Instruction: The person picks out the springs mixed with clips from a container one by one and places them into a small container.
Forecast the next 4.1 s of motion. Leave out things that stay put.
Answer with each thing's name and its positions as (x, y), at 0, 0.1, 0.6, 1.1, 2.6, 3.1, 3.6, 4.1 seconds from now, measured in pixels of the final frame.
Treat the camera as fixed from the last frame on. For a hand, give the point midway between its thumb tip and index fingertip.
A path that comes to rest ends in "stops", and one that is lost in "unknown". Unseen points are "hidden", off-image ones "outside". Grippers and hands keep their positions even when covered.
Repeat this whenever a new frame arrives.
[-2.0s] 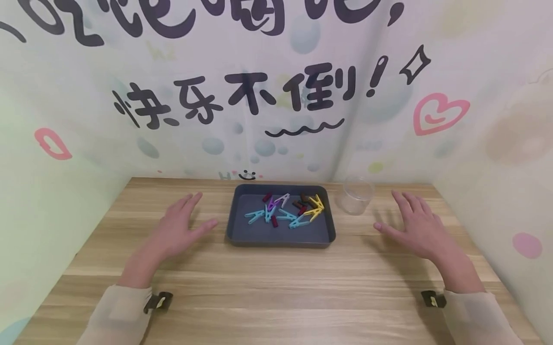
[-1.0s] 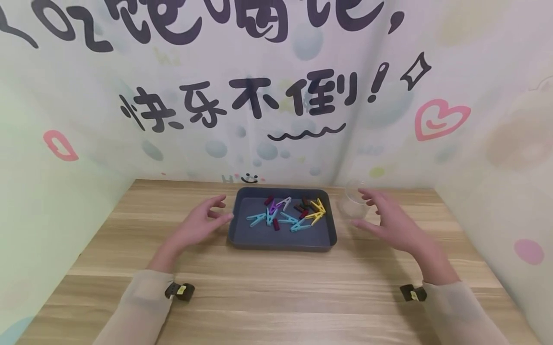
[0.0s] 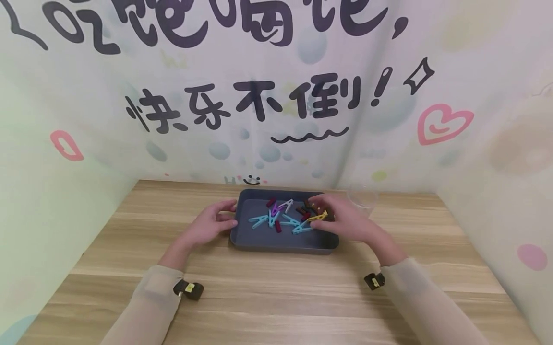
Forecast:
dark red spring: (278, 227) (278, 227) (278, 227) (278, 227) (278, 226) (289, 218) (302, 214) (317, 205)
right hand: (309, 213) (304, 215) (288, 221) (279, 224) (278, 226) (287, 220) (300, 214) (315, 207)

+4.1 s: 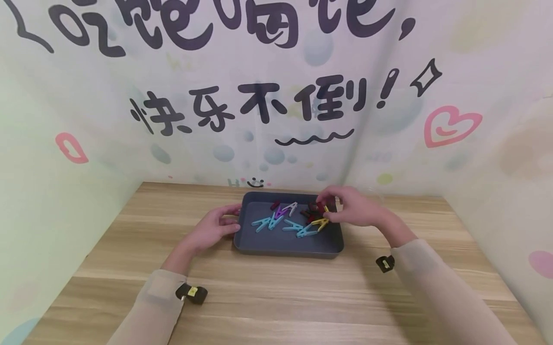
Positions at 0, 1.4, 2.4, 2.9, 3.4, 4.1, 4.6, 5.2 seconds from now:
dark red spring: (321, 208) (368, 193) (358, 212) (358, 212) hidden hidden hidden hidden
right hand: (320, 210) (367, 195) (367, 192) (352, 192) (337, 195) (323, 203) (319, 210) (319, 212)

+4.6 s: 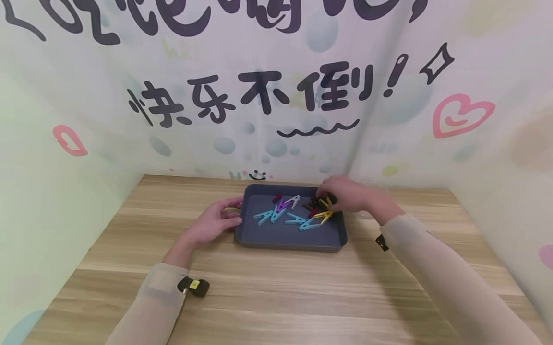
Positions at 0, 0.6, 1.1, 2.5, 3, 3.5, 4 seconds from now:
brown spring: hidden hidden hidden (328, 200) (339, 195) (351, 192) (363, 188)
right hand: (322, 204) (322, 206) (322, 208) (327, 202) (339, 196) (351, 193) (361, 190)

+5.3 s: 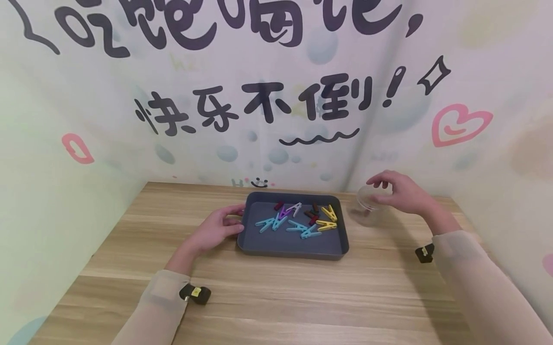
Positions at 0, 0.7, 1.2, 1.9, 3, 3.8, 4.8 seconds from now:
dark green spring: (309, 215) (309, 215) (309, 215) (309, 215) (309, 214) (320, 208) (347, 197)
right hand: (367, 192) (351, 191) (334, 195) (318, 205) (315, 214) (321, 209) (346, 197)

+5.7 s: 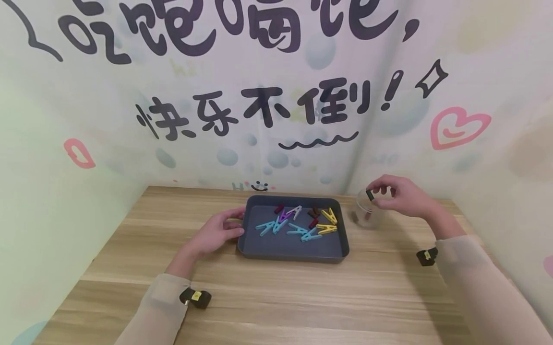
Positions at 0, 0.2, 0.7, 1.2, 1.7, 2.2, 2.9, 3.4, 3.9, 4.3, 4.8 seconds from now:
dark green spring: (371, 196) (372, 195) (370, 226) stops
dark red spring: (314, 224) (314, 224) (314, 224) (314, 224) (314, 224) (314, 224) (314, 224) (312, 223) (312, 222) (313, 218) (318, 214)
right hand: (370, 196) (370, 196) (367, 193) (351, 195) (330, 203) (319, 209) (313, 217) (312, 224) (313, 226) (314, 221) (318, 217)

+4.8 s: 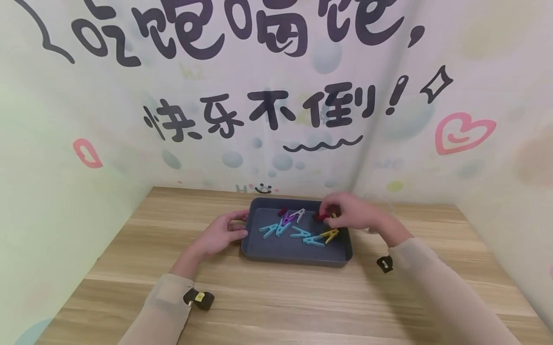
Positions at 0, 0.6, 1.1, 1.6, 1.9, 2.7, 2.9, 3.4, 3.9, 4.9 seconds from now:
dark red spring: (322, 217) (340, 209) (360, 201) (376, 198) (376, 199) (367, 223) (367, 223) (367, 223) (367, 223) hidden
right hand: (322, 220) (339, 211) (360, 204) (375, 202) (375, 202) (368, 195) (363, 195) (347, 200) (331, 205) (314, 217)

